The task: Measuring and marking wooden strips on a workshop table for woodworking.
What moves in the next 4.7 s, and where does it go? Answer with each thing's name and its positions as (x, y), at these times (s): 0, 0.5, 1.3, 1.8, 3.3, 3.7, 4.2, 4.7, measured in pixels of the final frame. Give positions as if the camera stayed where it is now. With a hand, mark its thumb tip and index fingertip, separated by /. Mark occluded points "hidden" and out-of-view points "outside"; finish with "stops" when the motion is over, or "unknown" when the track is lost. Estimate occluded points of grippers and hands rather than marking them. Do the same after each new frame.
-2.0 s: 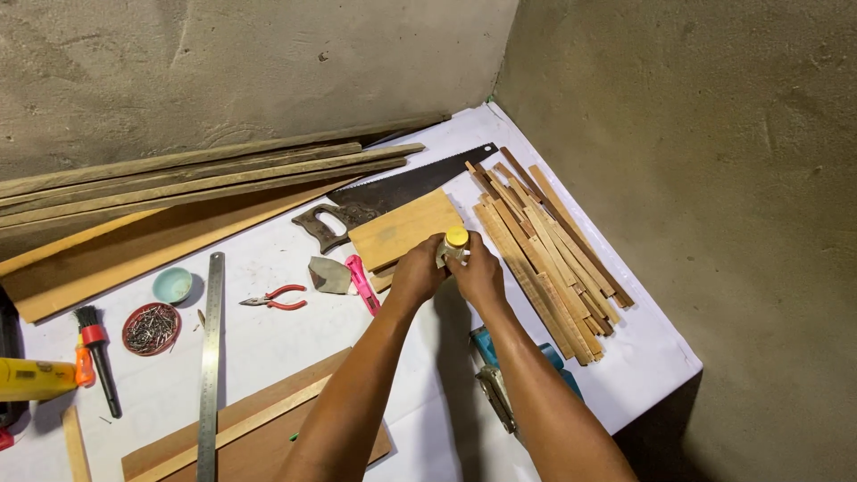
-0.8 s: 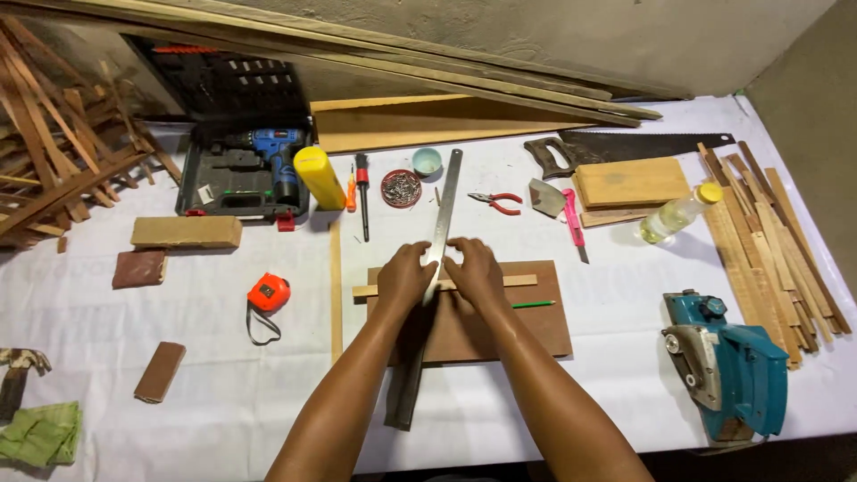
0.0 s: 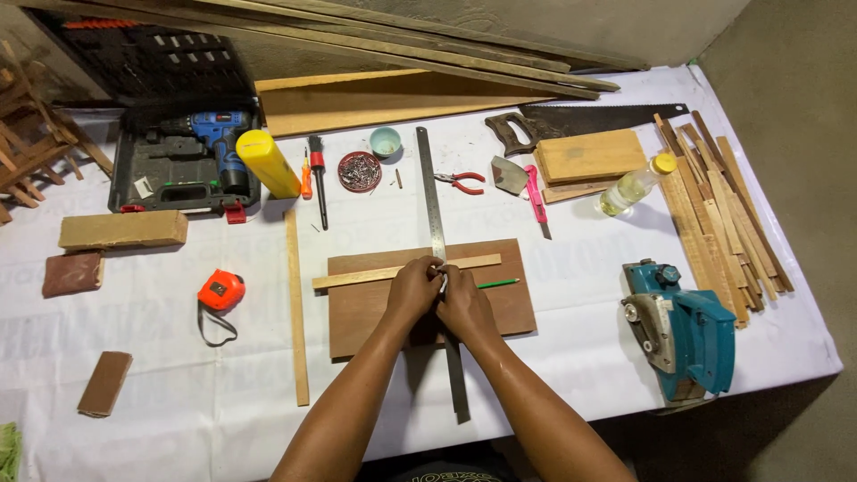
green pencil: (497, 284) (489, 280) (455, 282) (455, 282) (458, 285) (466, 282) (485, 256) (484, 257)
right hand: (443, 296)/(445, 270) (486, 286)/(484, 273) (444, 304)/(457, 268) (445, 303)/(458, 270) (446, 300)/(458, 268) (454, 288)/(460, 264) (473, 247)/(465, 253) (471, 249)/(462, 256)

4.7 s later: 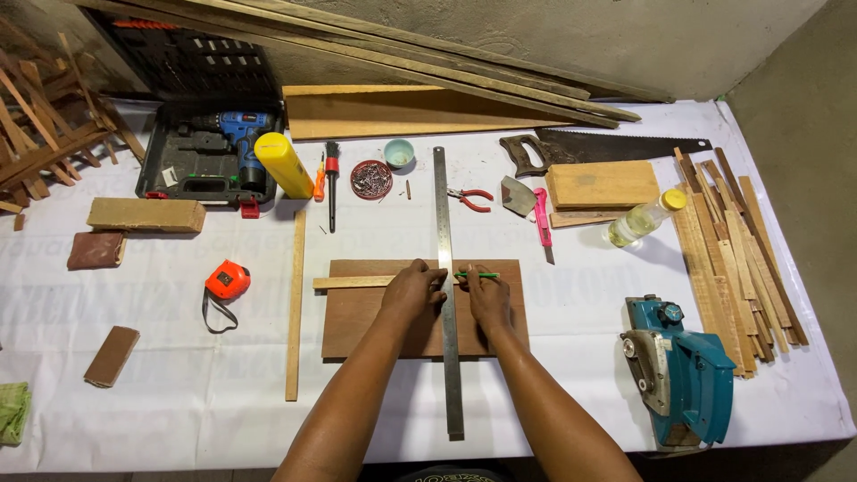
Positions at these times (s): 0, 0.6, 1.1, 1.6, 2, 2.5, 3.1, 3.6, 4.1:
long steel ruler: (447, 287) (446, 285) (446, 287) (454, 285) (413, 285) (401, 297) stops
green pencil: (478, 274) (473, 278) (454, 283) (461, 286) (423, 298) (408, 308) (401, 304) stops
left hand: (439, 297)/(444, 271) (437, 295)/(443, 272) (433, 291)/(437, 269) (408, 293)/(406, 271) (387, 296)/(379, 276) (394, 300)/(391, 276) (379, 294)/(384, 279) (383, 293)/(387, 277) (393, 297)/(391, 280)
right hand: (469, 265)/(461, 271) (462, 268)/(459, 290) (435, 300)/(462, 297) (447, 300)/(463, 294) (410, 309)/(424, 297) (394, 320)/(411, 310) (390, 323)/(409, 299) (394, 324)/(407, 293) (394, 323)/(407, 290)

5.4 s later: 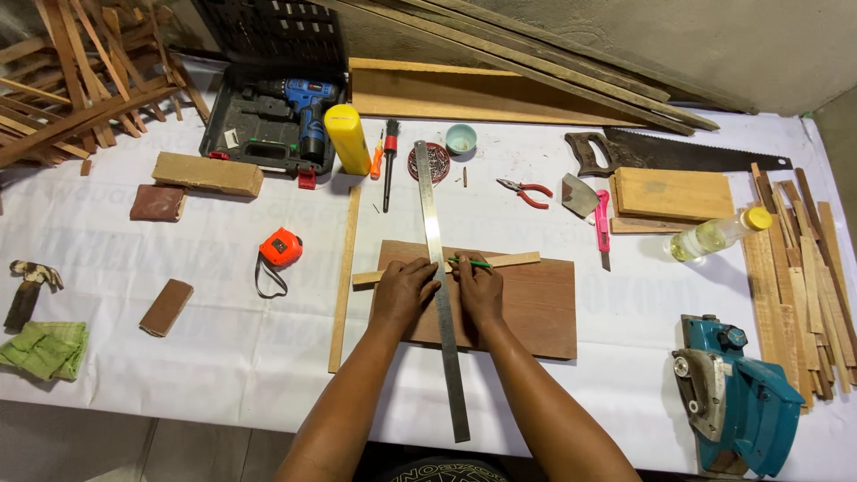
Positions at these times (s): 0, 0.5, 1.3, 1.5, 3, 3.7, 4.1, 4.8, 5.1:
long steel ruler: (439, 280) (440, 280) (440, 282) (442, 284) (415, 295) stops
green pencil: (471, 262) (471, 270) (438, 277) (434, 281) (405, 305) (405, 304) (405, 305) (447, 272) (440, 271)
shorter pale wooden strip: (447, 266) (448, 267) (442, 270) (448, 267) (466, 260) stops
left hand: (438, 284)/(436, 266) (439, 284)/(437, 266) (371, 288)/(370, 262) (372, 287)/(373, 272) (411, 285)/(406, 258) stops
right hand: (463, 256)/(455, 257) (459, 263)/(454, 264) (426, 295)/(446, 271) (433, 297)/(447, 268) (407, 318)/(420, 280) (409, 316)/(419, 282) (410, 316)/(418, 282) (433, 256)/(427, 259) (424, 263)/(423, 264)

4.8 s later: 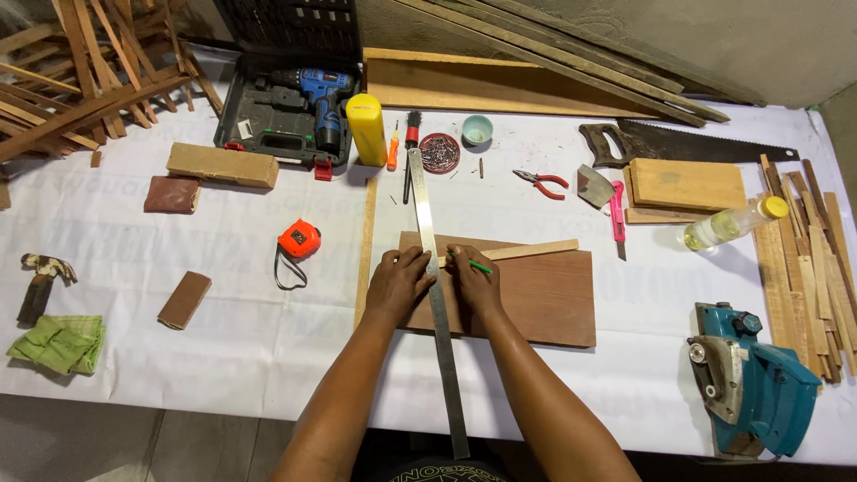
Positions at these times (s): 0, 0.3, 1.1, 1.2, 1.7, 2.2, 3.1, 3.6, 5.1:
long steel ruler: (435, 289) (435, 287) (435, 287) (435, 287) (433, 292) (430, 296) (433, 258) (428, 276) (438, 267)
green pencil: (473, 265) (465, 264) (468, 262) (475, 256) (452, 274) (466, 282) (501, 205) stops
left hand: (433, 280)/(427, 253) (433, 279)/(427, 251) (433, 279)/(427, 251) (433, 278)/(428, 252) (446, 276)/(439, 248) (463, 287)/(461, 275) (486, 210)/(485, 205) (438, 228)/(433, 217) (422, 277)/(418, 253)
right hand: (458, 249)/(450, 252) (447, 256)/(445, 257) (454, 248)/(448, 264) (461, 245)/(457, 269) (453, 279)/(457, 273) (471, 288)/(472, 280) (510, 213)/(510, 207) (453, 262)/(461, 252) (463, 287)/(470, 268)

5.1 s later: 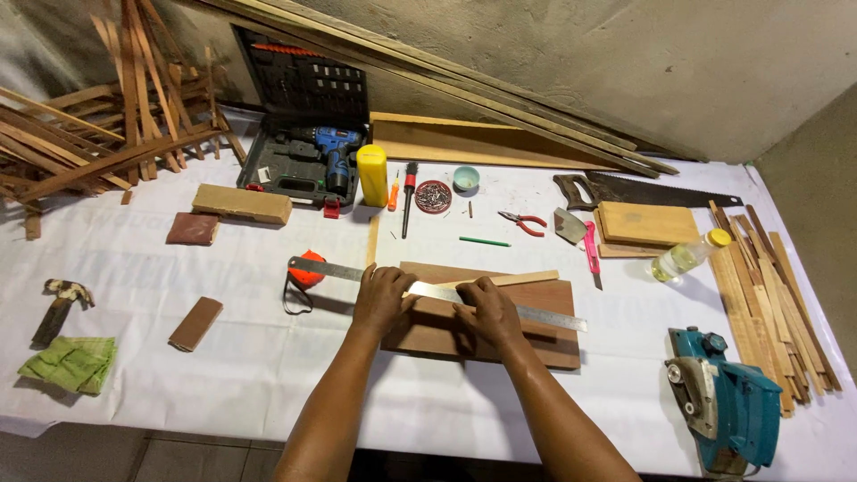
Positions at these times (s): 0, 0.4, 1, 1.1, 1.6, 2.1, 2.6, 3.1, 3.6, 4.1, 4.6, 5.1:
long steel ruler: (431, 292) (374, 280) (276, 255) (273, 252) (251, 241) (248, 220) (254, 209) stops
longer pale wooden strip: (370, 261) (370, 261) (370, 261) (370, 261) (370, 261) (370, 261) (370, 261) (370, 261) (370, 261) (370, 261) (382, 312) (391, 309)
left hand: (417, 300)/(414, 278) (357, 289)/(349, 268) (256, 266)/(249, 247) (254, 264)/(248, 244) (236, 252)/(228, 232) (240, 230)/(237, 213) (246, 220)/(243, 204) (260, 233)/(257, 215) (334, 281)/(337, 261) (389, 294)/(386, 277) (388, 304)/(387, 291) (396, 301)/(393, 283)
right hand: (453, 306)/(459, 290) (398, 292)/(403, 277) (301, 265)/(301, 249) (300, 263)/(297, 245) (280, 250)/(279, 235) (279, 225)/(280, 215) (289, 220)/(292, 210) (301, 235)/(307, 223) (356, 286)/(363, 274) (390, 307)/(396, 294) (382, 323)/(391, 307) (393, 316)/(404, 305)

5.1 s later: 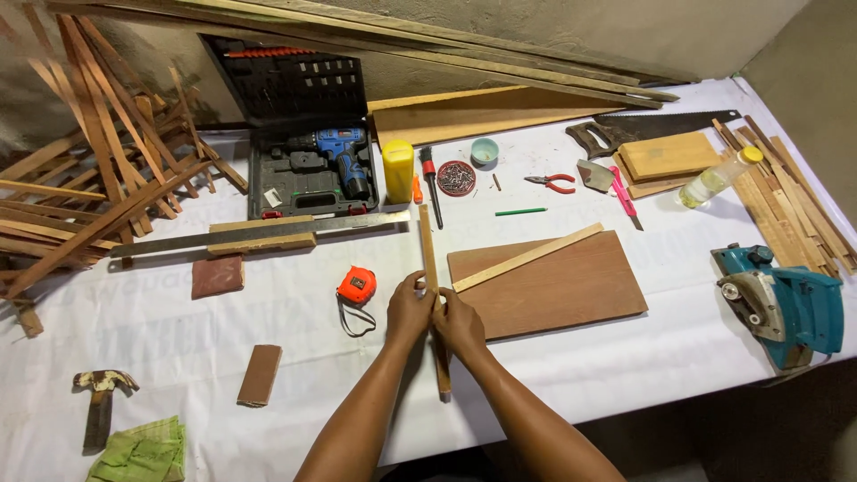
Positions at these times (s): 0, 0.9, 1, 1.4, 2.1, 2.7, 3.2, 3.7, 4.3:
longer pale wooden strip: (434, 300) (444, 294) (423, 299) (347, 332) (322, 339) stops
left hand: (432, 289)/(422, 273) (434, 285)/(420, 273) (413, 290)/(401, 280) (343, 318)/(332, 315) (330, 334)/(318, 324) (327, 336)/(316, 324) (344, 315)/(334, 303) (488, 285)/(485, 267) (633, 269)/(637, 243)
right hand: (435, 305)/(440, 291) (443, 309)/(441, 293) (425, 315)/(425, 287) (358, 349)/(349, 319) (342, 346)/(328, 328) (339, 347)/(327, 329) (351, 333)/(344, 307) (495, 295)/(495, 273) (644, 264)/(650, 245)

